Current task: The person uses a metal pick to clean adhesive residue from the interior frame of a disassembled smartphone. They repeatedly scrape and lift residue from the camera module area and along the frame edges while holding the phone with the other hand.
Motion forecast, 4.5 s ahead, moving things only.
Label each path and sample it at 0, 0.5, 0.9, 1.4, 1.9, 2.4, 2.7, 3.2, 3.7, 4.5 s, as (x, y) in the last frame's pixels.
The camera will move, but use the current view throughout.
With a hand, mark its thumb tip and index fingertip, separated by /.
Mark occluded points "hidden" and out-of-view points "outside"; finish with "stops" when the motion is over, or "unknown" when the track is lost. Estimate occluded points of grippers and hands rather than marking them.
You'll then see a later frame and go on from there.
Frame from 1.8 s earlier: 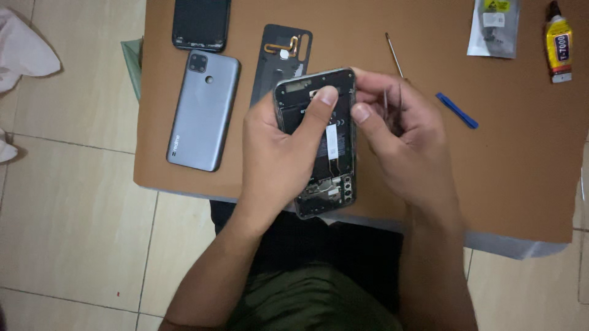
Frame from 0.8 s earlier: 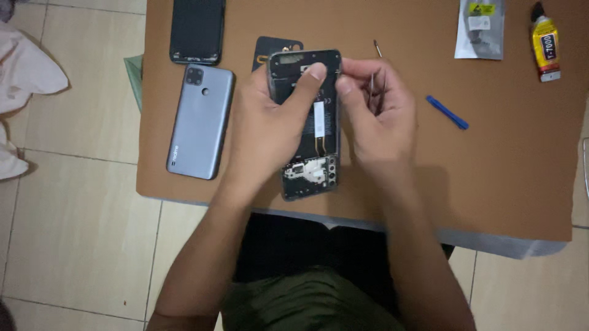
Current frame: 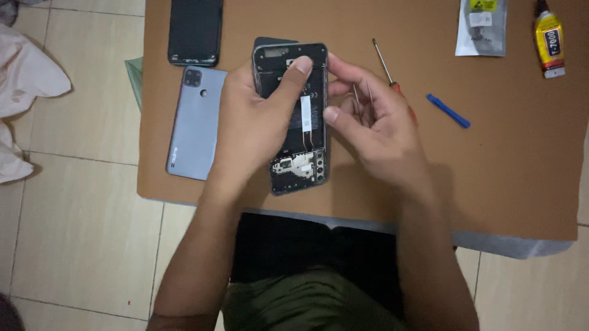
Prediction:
disassembled smartphone with exposed battery: (294, 120) (293, 118) (296, 117) (289, 111) (290, 111) (277, 102) (272, 101) (270, 101) (261, 82) (284, 73)
metal tweezers: (364, 112) (370, 122) (376, 117) (378, 130) (379, 131) (377, 138) (368, 148) (363, 145) (359, 149) (399, 143)
left hand: (307, 60)/(314, 61) (298, 59)/(308, 68) (300, 58)/(309, 71) (288, 51)/(299, 66) (287, 48)/(298, 64) (269, 43)/(277, 48) (262, 40)/(273, 50) (259, 39)/(269, 46) (224, 29)/(242, 31) (302, 123)/(276, 67)
right hand: (330, 116)/(330, 64) (331, 131)/(334, 72) (339, 105)/(336, 91) (344, 122)/(332, 105) (337, 121)/(334, 111) (337, 139)/(331, 122) (329, 152)/(325, 129) (327, 141)/(326, 127) (318, 146)/(332, 110) (362, 114)/(382, 86)

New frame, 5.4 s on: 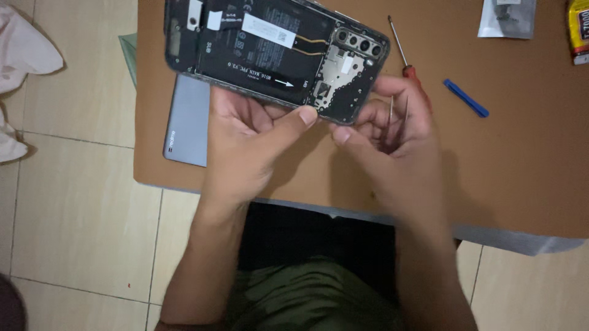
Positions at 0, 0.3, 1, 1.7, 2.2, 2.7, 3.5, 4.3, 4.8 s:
disassembled smartphone with exposed battery: (274, 48) (274, 53) (341, 122) (341, 134) (343, 123) (339, 123) (345, 126) (349, 130) (345, 133)
metal tweezers: (387, 143) (388, 144) (419, 97) (424, 100) (417, 113) (417, 109) (408, 116) (421, 120) (423, 115)
left hand: (306, 110)/(272, 58) (315, 112)/(281, 76) (323, 125)/(340, 112) (332, 128)/(348, 125) (327, 118)/(342, 103) (333, 123)/(336, 124) (340, 126)/(340, 130) (337, 122)/(348, 121) (336, 124)/(351, 119)
right hand: (340, 129)/(362, 86) (363, 119)/(369, 95) (398, 63)/(385, 66) (386, 72)/(395, 85) (403, 81)/(391, 59) (400, 79)/(393, 70) (404, 82)/(399, 72) (422, 92)/(403, 74) (403, 87)/(399, 79)

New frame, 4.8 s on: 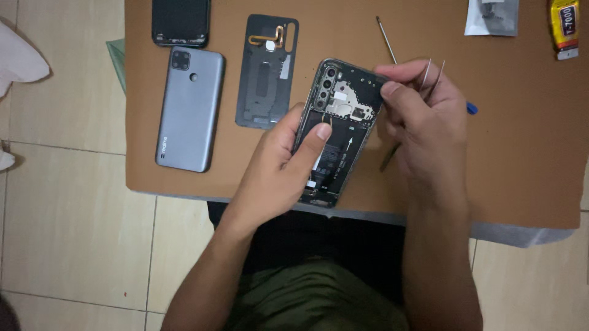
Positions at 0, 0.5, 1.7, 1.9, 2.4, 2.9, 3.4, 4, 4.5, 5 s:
disassembled smartphone with exposed battery: (335, 133) (333, 145) (289, 76) (295, 80) (297, 84) (299, 82) (291, 83) (289, 84) (284, 79) (289, 85)
metal tweezers: (411, 113) (409, 118) (388, 123) (390, 121) (378, 110) (375, 102) (369, 103) (372, 103) (373, 110) (369, 108)
left hand: (326, 125)/(341, 119) (329, 133)/(344, 126) (306, 91)/(285, 58) (314, 94)/(288, 58) (323, 101)/(297, 60) (324, 100)/(302, 68) (317, 98)/(295, 62) (314, 97)/(291, 60) (309, 94)/(289, 63) (315, 98)/(293, 61)
right hand: (391, 86)/(387, 78) (378, 88)/(397, 91) (350, 108)/(344, 98) (349, 103)/(348, 96) (345, 79)/(345, 90) (344, 72)/(345, 87) (334, 84)/(330, 73) (333, 89)/(331, 65) (332, 105)/(327, 63) (360, 73)/(355, 71)

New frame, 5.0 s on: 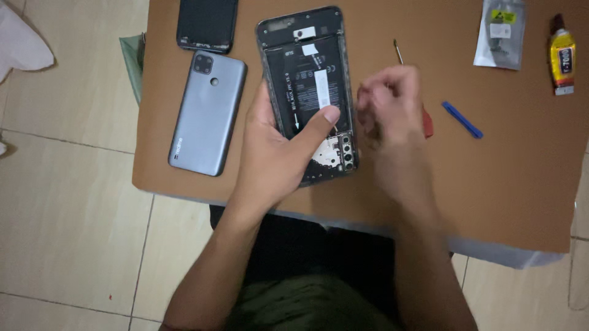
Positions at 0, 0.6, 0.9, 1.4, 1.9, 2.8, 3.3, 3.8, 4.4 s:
disassembled smartphone with exposed battery: (309, 97) (302, 89) (297, 91) (314, 114) (313, 119) (315, 141) (321, 152) (326, 164) (322, 161)
metal tweezers: (382, 124) (371, 136) (366, 136) (372, 91) (384, 84) (406, 101) (399, 105) (418, 90) (417, 111)
left hand: (333, 111)/(314, 74) (326, 104)/(304, 68) (322, 107)/(303, 74) (336, 127)/(319, 86) (334, 137)/(321, 95) (325, 165)/(328, 116) (325, 175)/(332, 134) (332, 187)/(345, 139) (327, 184)/(341, 134)
right hand: (376, 92)/(371, 89) (347, 116)/(360, 122) (344, 117)/(356, 124) (349, 74)/(358, 79) (358, 69)/(371, 75) (373, 97)/(383, 88) (360, 103)/(369, 99) (387, 79)/(384, 83) (383, 97)/(379, 97)

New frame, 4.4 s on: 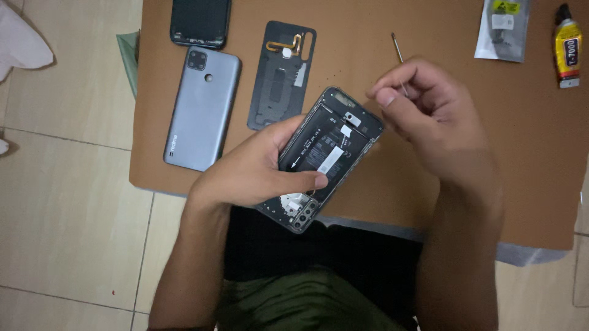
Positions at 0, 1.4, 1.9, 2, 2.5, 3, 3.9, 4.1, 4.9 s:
disassembled smartphone with exposed battery: (319, 160) (317, 163) (320, 166) (319, 164) (311, 131) (282, 59) (263, 86) (251, 83) (249, 70)
metal tweezers: (416, 109) (404, 117) (387, 106) (396, 110) (420, 117) (390, 119) (384, 101) (386, 106) (388, 104)
left hand: (325, 184)/(339, 132) (326, 183)/(334, 141) (327, 188)/(337, 149) (326, 183)/(335, 140) (291, 103)/(322, 100) (332, 91)/(322, 72) (344, 93)/(337, 80) (336, 89)/(330, 78) (329, 87)/(325, 70)
right hand: (381, 94)/(377, 94) (362, 117)/(346, 100) (345, 100)/(343, 99) (356, 108)/(346, 98) (385, 96)/(376, 87) (363, 96)/(361, 78) (365, 50)/(360, 86) (351, 79)/(344, 78) (353, 86)/(350, 76)

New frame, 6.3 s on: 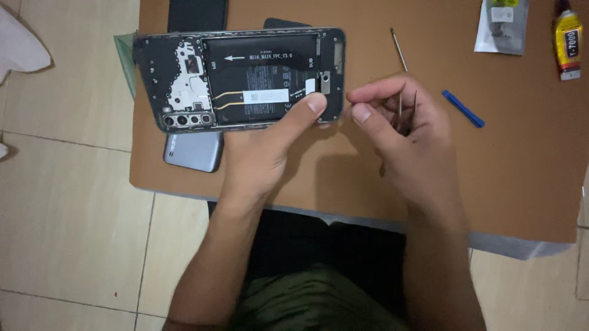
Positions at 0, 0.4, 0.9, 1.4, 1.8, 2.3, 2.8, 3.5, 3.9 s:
disassembled smartphone with exposed battery: (243, 79) (251, 80) (257, 87) (270, 96) (264, 100) (265, 108) (251, 102) (256, 111) (254, 106)
metal tweezers: (399, 131) (400, 137) (396, 130) (405, 103) (395, 116) (390, 104) (363, 130) (365, 125) (367, 133)
left hand: (318, 99)/(310, 79) (320, 100)/(312, 76) (327, 106)/(320, 83) (338, 119)/(333, 96) (336, 113)/(331, 97) (342, 115)/(332, 100) (333, 111)/(325, 95) (337, 118)/(328, 102) (337, 111)/(328, 100)
right hand: (360, 108)/(360, 98) (353, 115)/(360, 100) (357, 98)/(366, 98) (373, 69)/(377, 66) (362, 89)/(363, 65) (371, 71)/(361, 64) (353, 107)/(365, 96) (357, 104)/(369, 100) (358, 110)/(371, 106)

